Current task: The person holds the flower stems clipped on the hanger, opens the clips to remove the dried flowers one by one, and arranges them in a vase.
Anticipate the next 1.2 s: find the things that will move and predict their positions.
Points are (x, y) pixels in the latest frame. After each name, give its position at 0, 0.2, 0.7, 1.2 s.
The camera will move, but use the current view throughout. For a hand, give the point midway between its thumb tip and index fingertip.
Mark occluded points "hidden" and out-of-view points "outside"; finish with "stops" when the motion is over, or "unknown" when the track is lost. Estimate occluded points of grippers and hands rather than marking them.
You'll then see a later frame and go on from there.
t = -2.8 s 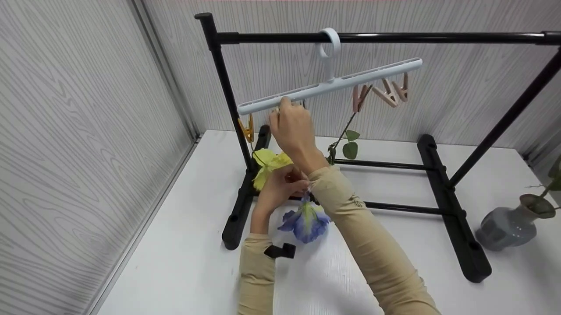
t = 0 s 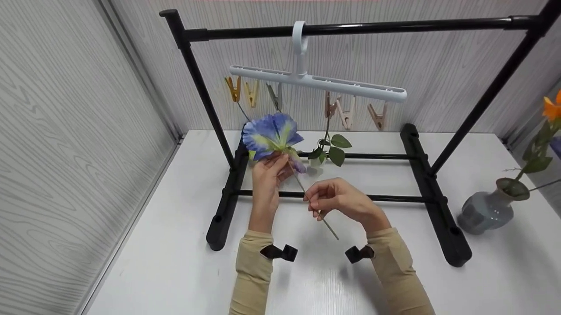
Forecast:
blue iris flower: (275, 140) (279, 138) (326, 94) (360, 78)
yellow iris flower: (252, 154) (252, 154) (252, 154) (265, 144)
left hand: (281, 151) (287, 151) (275, 149) (249, 146)
right hand: (304, 200) (310, 200) (336, 184) (362, 165)

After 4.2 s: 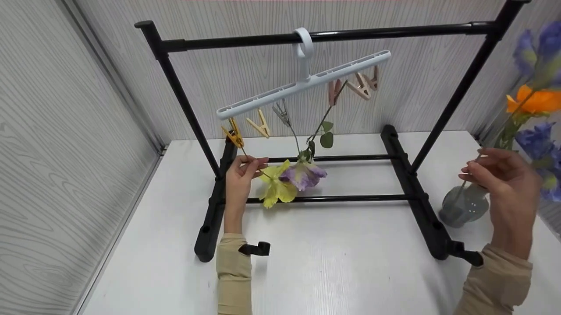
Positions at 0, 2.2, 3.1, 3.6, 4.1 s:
blue iris flower: (539, 61) outside outside outside (558, 164)
right hand: (469, 155) (529, 175) (517, 174) (507, 176) (481, 180)

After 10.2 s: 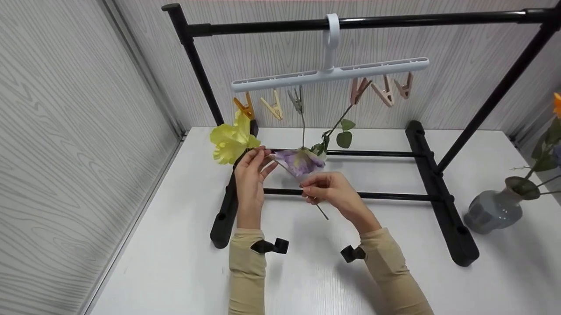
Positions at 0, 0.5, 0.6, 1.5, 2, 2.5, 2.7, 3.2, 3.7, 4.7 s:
yellow iris flower: (235, 140) (256, 143) (260, 144) (300, 135) (407, 71) (493, 61) (515, 55) (555, 57) outside hidden
purple iris flower: (300, 162) (300, 162) (300, 162) (300, 162) (300, 162) (300, 162) (319, 162) (317, 160) (318, 159) (330, 163)
left hand: (261, 145) (274, 148) (279, 149) (300, 155) (283, 149) (292, 142) (296, 141) (298, 140) (301, 140) (312, 144)
right hand: (298, 185) (305, 183) (306, 183) (333, 168) (399, 151) (445, 145) (467, 143) (500, 144) (549, 149) outside

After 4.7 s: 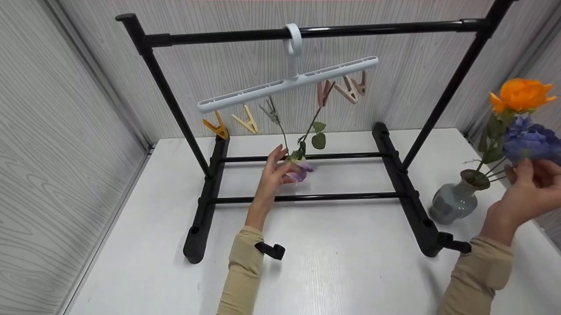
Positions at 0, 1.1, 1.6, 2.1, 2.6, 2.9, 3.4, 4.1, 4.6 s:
yellow iris flower: hidden (531, 145) (518, 160) (507, 191) stops
purple iris flower: (297, 169) (290, 193) (288, 201) (286, 203) (289, 203) (288, 204) (288, 205) (288, 206) (284, 208)
left hand: (282, 150) (284, 158) (282, 162) (279, 165) (283, 166) stops
right hand: (526, 154) (484, 162) (482, 160) (423, 170) (397, 152) (370, 128) (297, 104) (274, 108) (275, 108)

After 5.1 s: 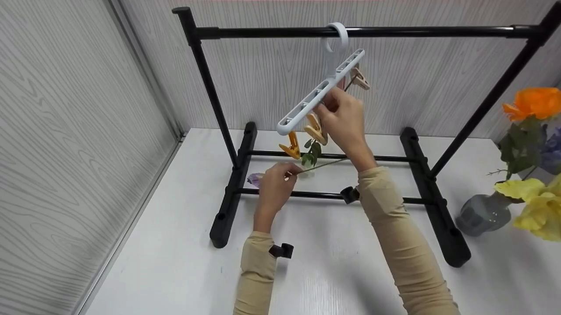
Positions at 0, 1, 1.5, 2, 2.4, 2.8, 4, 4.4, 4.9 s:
purple iris flower: hidden (258, 158) (268, 143) (285, 130) (297, 130) (310, 134) (371, 102) (415, 94) (471, 83)

